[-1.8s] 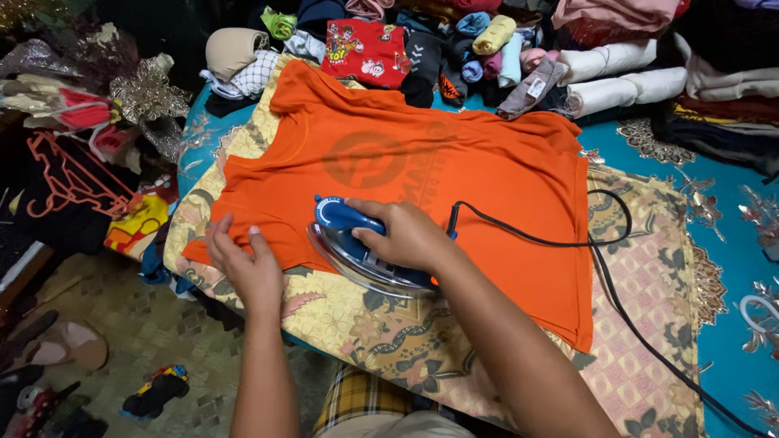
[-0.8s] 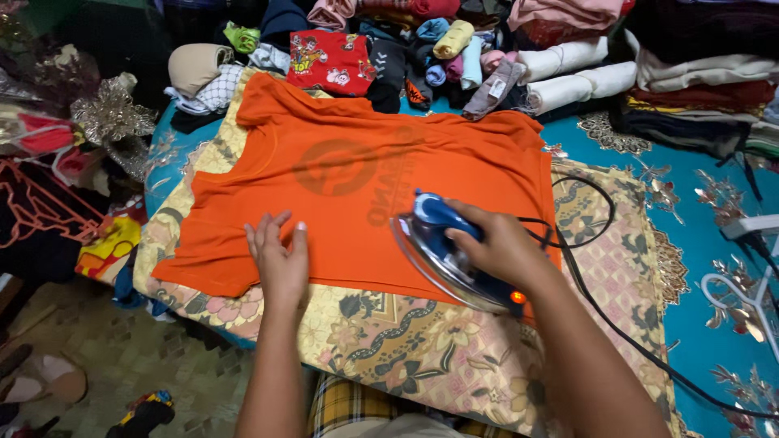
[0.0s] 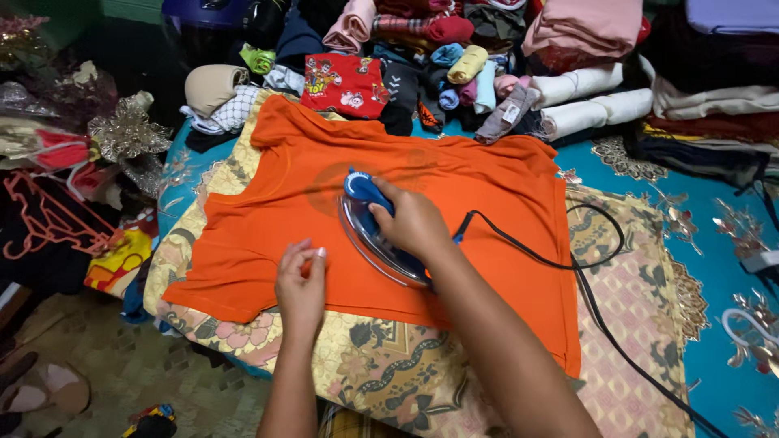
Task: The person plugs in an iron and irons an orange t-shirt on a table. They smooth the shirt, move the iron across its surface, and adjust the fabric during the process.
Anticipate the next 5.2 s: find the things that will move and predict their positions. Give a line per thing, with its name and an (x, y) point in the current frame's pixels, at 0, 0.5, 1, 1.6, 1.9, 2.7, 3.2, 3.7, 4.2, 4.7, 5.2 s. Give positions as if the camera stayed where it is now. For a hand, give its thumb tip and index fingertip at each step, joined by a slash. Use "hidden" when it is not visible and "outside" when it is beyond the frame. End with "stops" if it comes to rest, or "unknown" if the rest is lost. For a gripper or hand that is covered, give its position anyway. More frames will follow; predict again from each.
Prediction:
blue electric iron: (383, 234) (395, 247) (472, 283) (443, 230) (454, 261) (470, 269) (493, 282) (498, 283) (479, 278) (538, 288) (489, 220)
black iron power cord: (577, 266) (577, 266) (577, 266) (577, 266) (577, 266) (577, 266) (586, 282) (660, 302) (655, 314) stops
left hand: (323, 253)/(323, 256) (326, 253)/(330, 254) (358, 257)/(356, 249) (367, 259)/(359, 246) (366, 256)/(353, 239) (391, 254)/(382, 234) (461, 246)/(461, 226) (467, 227)/(470, 211) (425, 224)/(427, 209) (416, 234)/(414, 223) (415, 252)/(409, 242)
right hand: (371, 208)/(373, 178) (383, 223)/(383, 188) (471, 262)/(477, 228) (438, 199)/(448, 171) (450, 237)/(457, 208) (464, 243)/(475, 208) (599, 252)/(598, 240) (697, 314)/(746, 308) (473, 249)/(469, 212) (544, 260)/(541, 225) (490, 188)/(490, 158)

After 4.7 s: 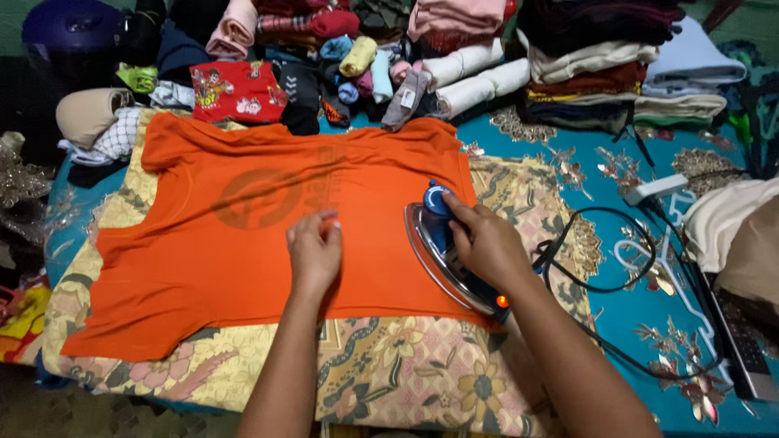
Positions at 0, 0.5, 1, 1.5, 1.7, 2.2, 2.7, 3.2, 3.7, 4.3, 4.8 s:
blue electric iron: (453, 253) (404, 199) (453, 250) (430, 224) (416, 208) (381, 252) (330, 218) (311, 243) (289, 245) (252, 259) (249, 270)
left hand: (337, 226)/(334, 216) (341, 244)/(335, 235) (361, 238)/(356, 243) (356, 244)/(350, 247) (330, 239)/(325, 240) (293, 241)/(289, 232) (269, 248)/(267, 240) (221, 262)/(220, 255) (211, 291)/(161, 284) (181, 300)/(173, 292) (148, 288)/(114, 274)
right hand: (453, 226)/(445, 194) (398, 168)/(393, 140) (451, 224)/(444, 191) (428, 196)/(421, 167) (414, 179)/(407, 149) (376, 227)/(358, 199) (316, 190)/(303, 160) (298, 222)/(273, 195) (272, 223)/(251, 199) (240, 238)/(212, 217) (233, 252)/(207, 229)

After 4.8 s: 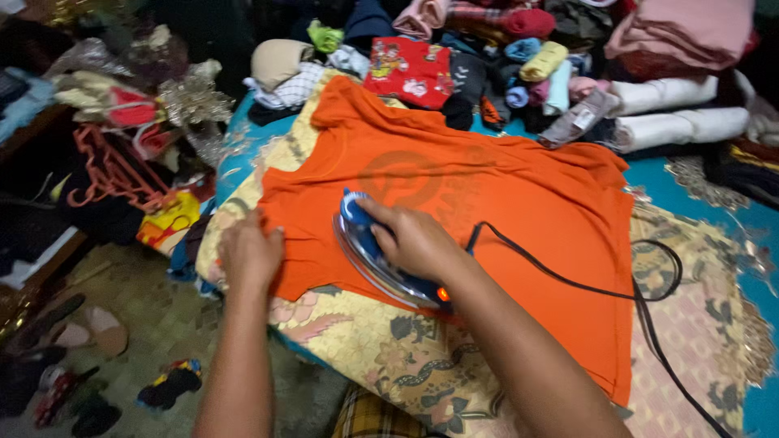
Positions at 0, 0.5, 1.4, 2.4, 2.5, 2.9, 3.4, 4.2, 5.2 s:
blue electric iron: (383, 252) (416, 248) (426, 225) (429, 220) (425, 220) (416, 207) (433, 227) (454, 231) (423, 199)
left hand: (280, 231)/(257, 208) (330, 222)/(320, 204) (336, 161)/(329, 151) (342, 122)/(322, 104) (345, 122)/(329, 110) (324, 107)/(314, 90) (355, 140)/(356, 127) (385, 134)/(381, 131) (360, 119)/(362, 110)
right hand: (376, 229)/(359, 200) (414, 226)/(406, 185) (422, 201)/(421, 167) (426, 201)/(420, 169) (423, 201)/(417, 169) (413, 188)/(409, 157) (428, 207)/(425, 171) (453, 210)/(452, 175) (421, 172)/(420, 142)

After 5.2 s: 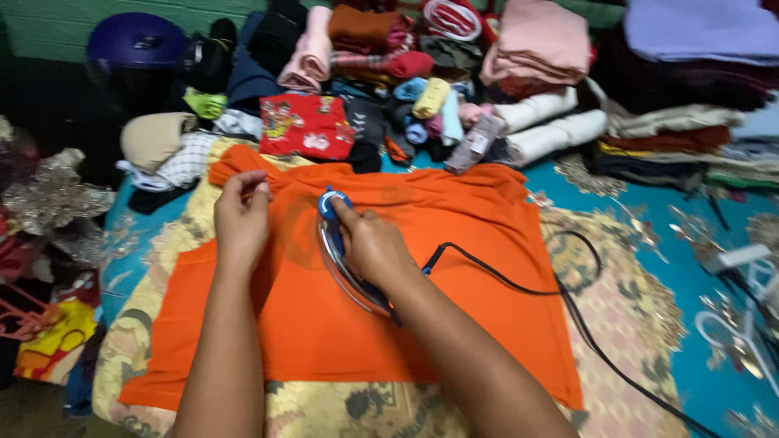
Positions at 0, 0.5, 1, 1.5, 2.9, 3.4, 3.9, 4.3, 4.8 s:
blue electric iron: (353, 255) (487, 347) (528, 276) (560, 330) (485, 317) (542, 315) (598, 328) (617, 350) (612, 330)
orange t-shirt: (355, 274) (359, 271) (359, 271) (359, 271) (359, 271) (359, 271) (359, 271) (359, 271) (373, 265)
black iron power cord: (565, 292) (565, 292) (565, 292) (565, 292) (575, 292) (712, 335) (718, 368) stops
left hand: (263, 187)/(263, 177) (383, 258)/(375, 239) (435, 324)/(416, 282) (470, 302)/(456, 297) (500, 278)/(505, 277) (556, 280)/(551, 266) (574, 247)/(566, 257) (508, 211)/(518, 199) (529, 220)/(534, 219)
right hand: (344, 229)/(334, 197) (481, 323)/(472, 280) (531, 243)/(539, 208) (560, 290)/(566, 250) (587, 286)/(578, 276) (703, 341)/(701, 320) (608, 299)/(612, 264) (632, 329)/(638, 290) (626, 312)/(631, 276)

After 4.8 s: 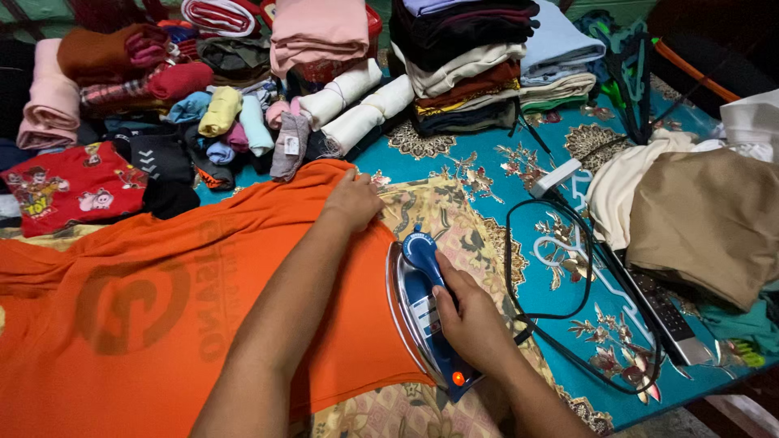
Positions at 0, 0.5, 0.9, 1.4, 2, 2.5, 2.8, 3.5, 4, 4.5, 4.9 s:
blue electric iron: (430, 313) (408, 277) (406, 293) (409, 292) (411, 310) (407, 316) (414, 342) (413, 327) (409, 296) (409, 304) (411, 286)
left hand: (370, 211)/(377, 208) (359, 186)/(364, 178) (335, 224)/(338, 215) (338, 256)/(340, 243) (335, 258)/(337, 247) (336, 260)/(336, 239) (322, 263)/(320, 249) (315, 269)/(314, 257) (326, 282)/(323, 274) (331, 307)/(326, 296) (322, 318)/(302, 288)
right hand: (436, 291)/(437, 251) (413, 253)/(416, 218) (413, 253)/(419, 217) (416, 248)/(422, 211) (413, 258)/(420, 221) (414, 267)/(421, 229) (422, 290)/(425, 248) (424, 275)/(430, 236) (415, 247)/(422, 210) (415, 251)/(423, 212) (414, 235)/(411, 235)

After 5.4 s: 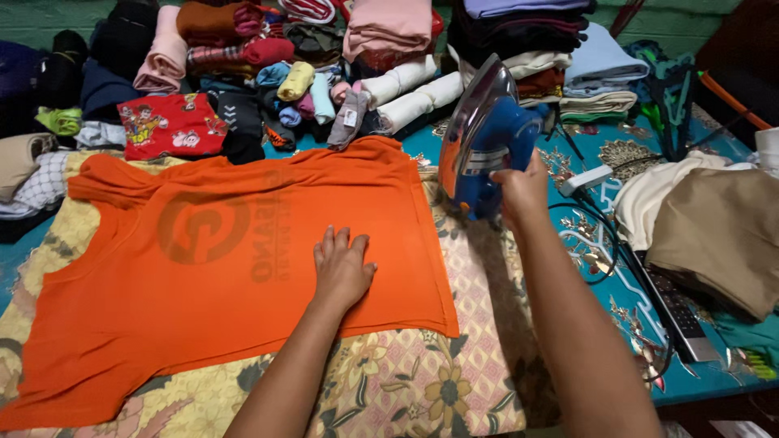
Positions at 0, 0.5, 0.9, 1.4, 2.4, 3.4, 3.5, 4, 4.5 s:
blue electric iron: (489, 140) (489, 154) (495, 167) stops
orange t-shirt: (246, 258) (246, 258) (246, 258) (242, 256) (246, 258) (261, 244) (261, 244) (268, 248) (268, 247)
left hand: (373, 267)/(363, 238) (393, 267)/(388, 245) (444, 305)/(443, 299) (436, 306)/(433, 296) (401, 301)/(385, 272) (293, 294)/(312, 277) (267, 302)/(280, 288) (232, 338)/(245, 315) (305, 263)/(303, 244)
right hand: (490, 174)/(503, 144) (487, 189)/(505, 168) (489, 200)/(504, 195) (448, 245)/(454, 250) (420, 283)/(416, 271) (435, 251)/(416, 231) (444, 249)/(431, 232) (468, 274)/(454, 264) (428, 238)/(442, 234)

